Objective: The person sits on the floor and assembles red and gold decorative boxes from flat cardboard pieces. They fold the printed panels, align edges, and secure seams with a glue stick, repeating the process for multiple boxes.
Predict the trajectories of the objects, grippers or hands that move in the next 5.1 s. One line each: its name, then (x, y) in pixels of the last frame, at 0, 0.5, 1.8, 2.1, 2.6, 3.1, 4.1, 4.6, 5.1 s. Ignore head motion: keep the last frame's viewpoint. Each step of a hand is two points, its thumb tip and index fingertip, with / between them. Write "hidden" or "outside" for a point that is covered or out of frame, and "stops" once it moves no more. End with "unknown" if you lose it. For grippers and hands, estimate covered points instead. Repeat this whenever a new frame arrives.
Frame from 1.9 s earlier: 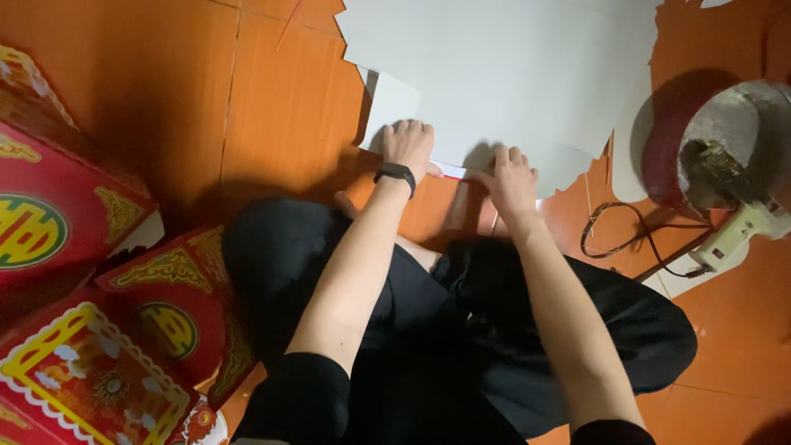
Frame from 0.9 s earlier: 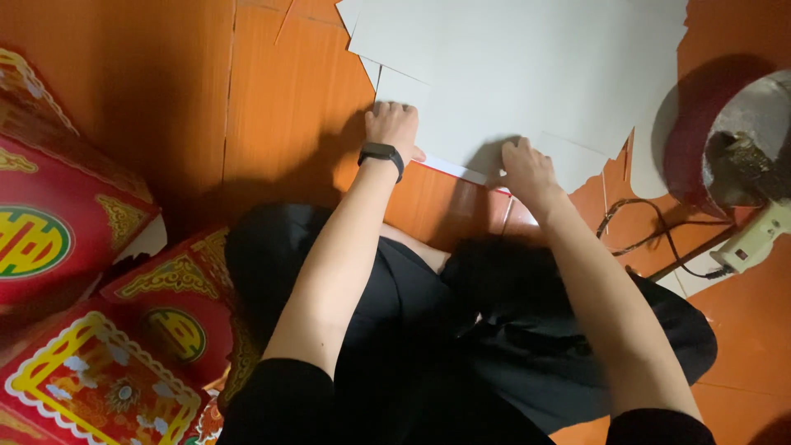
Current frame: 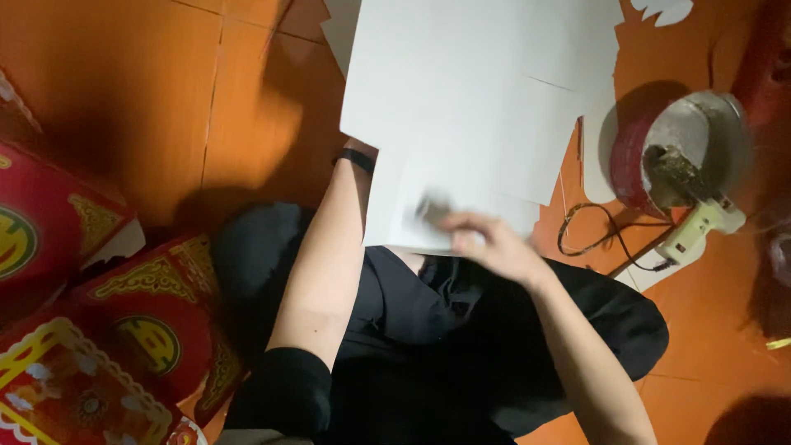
red and gold cardboard box blank with white inside: (463, 111) (487, 137) (473, 117) (497, 106) (497, 130) (559, 109) (496, 115) (492, 111) (497, 104)
left hand: (406, 100)/(406, 107) (466, 109)/(460, 97) (411, 130)/(405, 65) (478, 94)/(475, 66) (480, 197)/(472, 172) (385, 185)/(427, 144) (387, 123)/(378, 106) (365, 107)/(365, 108) (377, 116)/(381, 120)
right hand: (438, 243)/(433, 218) (457, 161)/(459, 138) (456, 119)/(466, 118) (505, 101)/(509, 100) (521, 212)/(533, 196) (601, 204)/(579, 188) (399, 200)/(406, 158) (387, 195)/(376, 159) (407, 167)/(412, 164)

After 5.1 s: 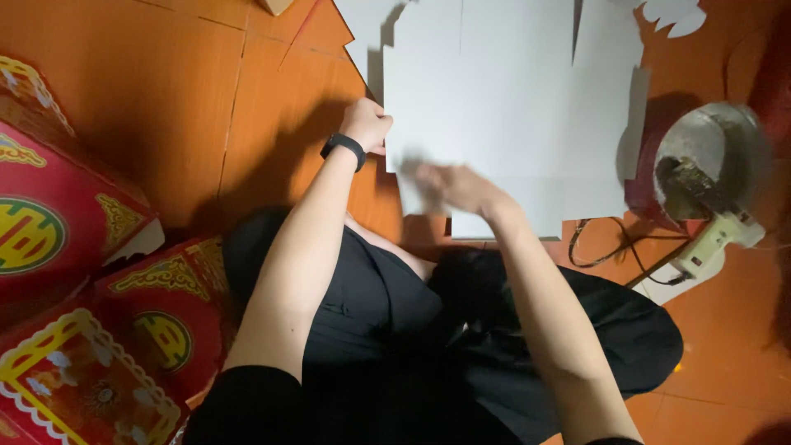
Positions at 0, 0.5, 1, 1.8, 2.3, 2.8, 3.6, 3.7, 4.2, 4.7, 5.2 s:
red and gold cardboard box blank with white inside: (507, 111) (526, 129) (502, 111) (475, 112) (469, 99) (480, 118) (478, 104) (479, 105) (472, 98) (469, 118) (490, 126)
left hand: (388, 123)/(392, 127) (457, 102)/(439, 104) (448, 103)/(456, 121) (396, 105)/(390, 133) (348, 44)/(342, 77) (379, 125)/(382, 115) (415, 165)/(421, 154) (418, 182)/(421, 165) (418, 137)/(405, 119) (379, 80)/(382, 84) (416, 65)/(444, 69)
right hand: (417, 172)/(422, 170) (473, 177)/(474, 161) (495, 181)/(521, 152) (451, 199)/(444, 175) (464, 138)/(473, 135) (407, 227)/(415, 178) (458, 194)/(456, 187) (464, 191)/(462, 181) (463, 174)/(488, 155) (474, 237)/(481, 245) (439, 139)/(435, 135)

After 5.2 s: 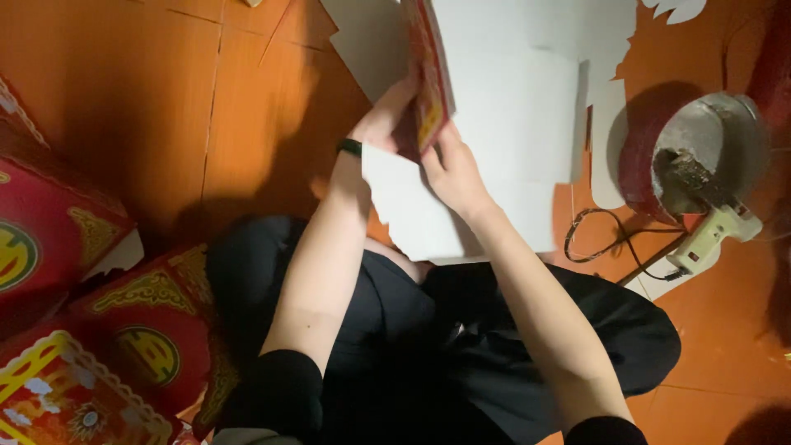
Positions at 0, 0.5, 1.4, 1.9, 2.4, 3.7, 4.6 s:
red and gold cardboard box blank with white inside: (482, 130) (469, 96) (468, 123) (481, 115) (466, 100) (421, 143) (492, 207)
left hand: (404, 66)/(434, 69) (409, 78)/(417, 81) (411, 173)/(400, 165) (454, 83)/(456, 78) (456, 154)/(445, 112) (423, 243)/(435, 235) (430, 237)/(395, 211)
right hand: (429, 146)/(425, 141) (447, 158)/(460, 122) (475, 238)/(473, 201) (445, 120)/(481, 84) (461, 151)/(486, 137) (496, 246)/(478, 226) (534, 287)/(555, 276)

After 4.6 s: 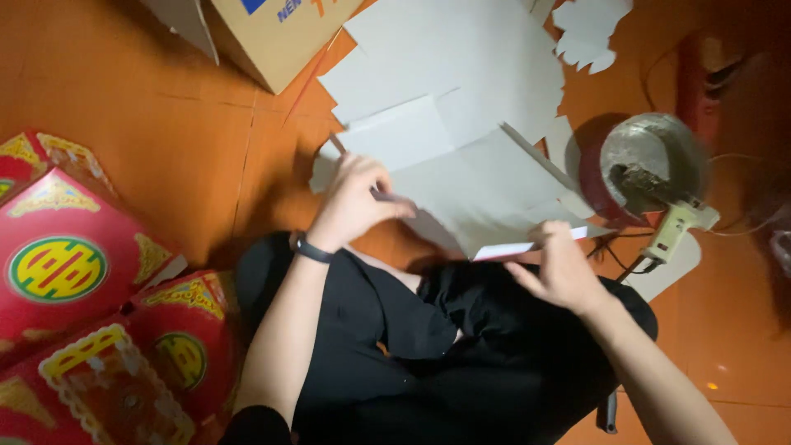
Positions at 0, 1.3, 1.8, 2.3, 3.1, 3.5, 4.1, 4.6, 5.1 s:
red and gold cardboard box blank with white inside: (463, 192) (455, 206) (431, 198) (398, 223) (432, 202) (458, 187) (479, 161) (476, 157) (477, 153)
left hand: (414, 215)/(385, 197) (389, 174)/(390, 143) (386, 180)/(396, 157) (340, 199)/(347, 179) (364, 233)/(333, 183) (407, 180)/(381, 139) (424, 122)/(403, 94) (420, 106)/(416, 89) (421, 100)/(419, 91)
right hand: (514, 262)/(532, 254) (474, 240)/(476, 208) (430, 205)/(430, 176) (376, 237)/(366, 221) (415, 157)/(404, 149) (412, 151)/(403, 127) (441, 98)/(429, 86) (448, 100)/(426, 80) (430, 96)/(427, 88)

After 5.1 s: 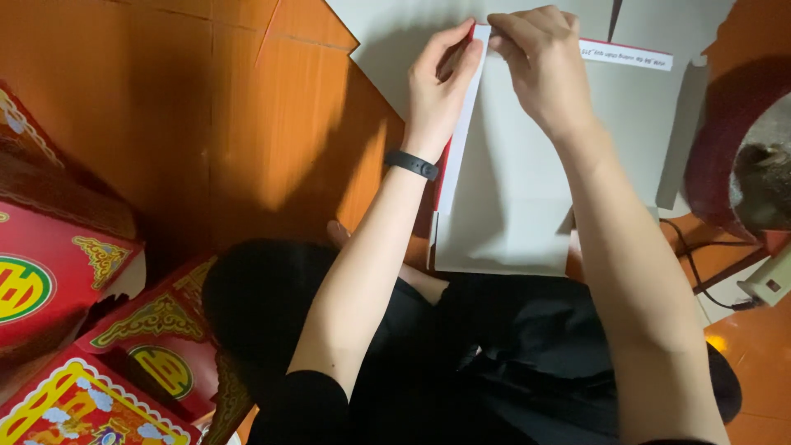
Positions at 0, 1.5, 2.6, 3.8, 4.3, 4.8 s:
red and gold cardboard box blank with white inside: (550, 148) (549, 162) (534, 154) (560, 149) (550, 148) (530, 145)
cream and metal stapler: hidden (647, 304) (640, 297) (488, 84) (482, 85) (526, 168)
left hand: (476, 46)/(473, 23) (473, 50)/(485, 44) (462, 43)/(470, 32) (482, 43)/(491, 33) (464, 35)/(491, 42) (433, 20)/(457, 51)
right hand: (492, 37)/(489, 22) (671, 364)/(671, 367) (645, 286)/(651, 282) (501, 47)/(485, 80) (485, 45)/(471, 46) (512, 156)/(512, 154)

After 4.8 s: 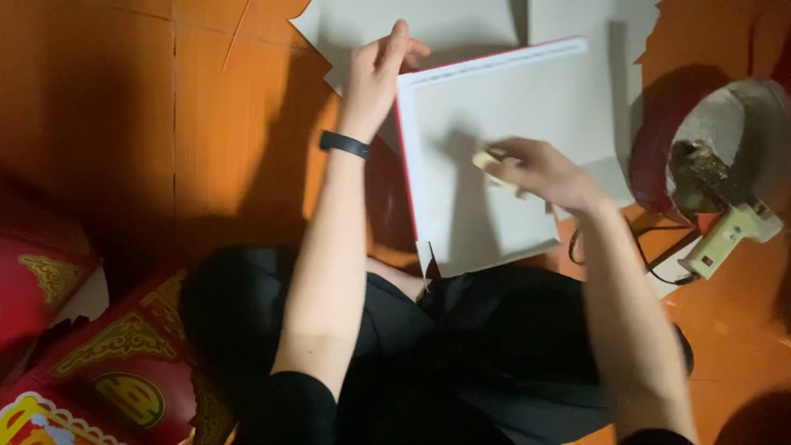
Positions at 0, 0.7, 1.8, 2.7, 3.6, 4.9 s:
red and gold cardboard box blank with white inside: (501, 148) (500, 183) (580, 248) (498, 224) (478, 216) (526, 191)
cream and metal stapler: (498, 169) hidden hidden (632, 279) stops
left hand: (407, 30)/(428, 61) (388, 216)/(390, 188) (507, 180)/(438, 95) (387, 197)/(411, 155) (394, 210)/(414, 168) (395, 194)/(420, 186)
right hand: (484, 158)/(482, 157) (607, 110)/(614, 100) outside/(768, 79) (580, 203)/(567, 165) (530, 205)/(536, 174) (422, 224)/(423, 186)

